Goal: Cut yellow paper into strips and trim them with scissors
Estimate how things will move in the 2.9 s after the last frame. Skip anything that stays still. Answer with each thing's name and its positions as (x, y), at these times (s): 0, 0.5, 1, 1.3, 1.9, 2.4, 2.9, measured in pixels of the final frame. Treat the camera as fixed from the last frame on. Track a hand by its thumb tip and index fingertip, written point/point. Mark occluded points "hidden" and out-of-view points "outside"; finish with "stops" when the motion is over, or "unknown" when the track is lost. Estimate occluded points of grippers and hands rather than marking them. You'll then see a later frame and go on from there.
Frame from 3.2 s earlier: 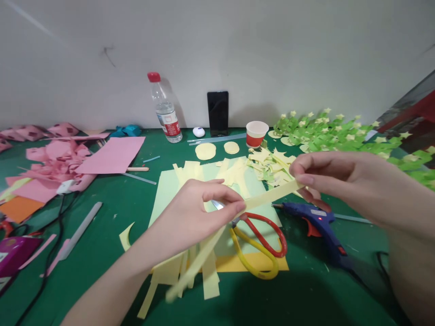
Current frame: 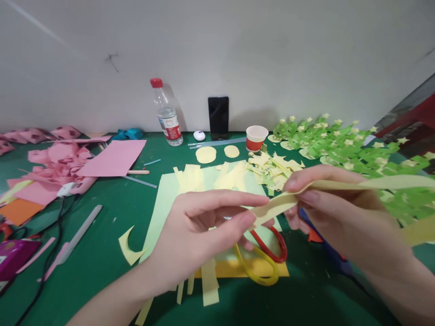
long yellow paper strip: (347, 186) (344, 220) (286, 192) (273, 228) (284, 210) (293, 197) (268, 212)
left hand: (252, 213)/(272, 204) (263, 223)/(279, 221) (236, 227)/(263, 218) (244, 242)/(264, 229) (261, 235)/(267, 237) (217, 185)/(221, 179) (241, 210)/(238, 194)
right hand: (296, 192)/(292, 194) (280, 227)/(265, 214) unknown

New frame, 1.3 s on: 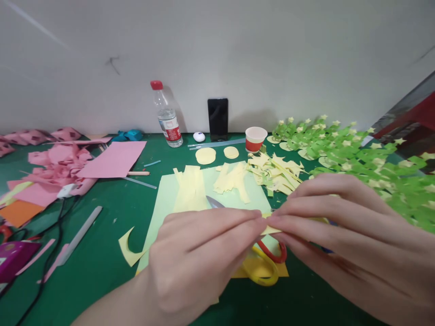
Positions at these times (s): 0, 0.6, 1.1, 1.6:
long yellow paper strip: (271, 227) (282, 209) (290, 197) (266, 212)
left hand: (242, 242)/(262, 229) (260, 235)/(265, 236) (216, 186)/(220, 180) (240, 211)/(237, 194)
right hand: (279, 223)/(276, 235) (274, 228)/(268, 248) (313, 195)/(313, 212) (280, 207)/(282, 226)

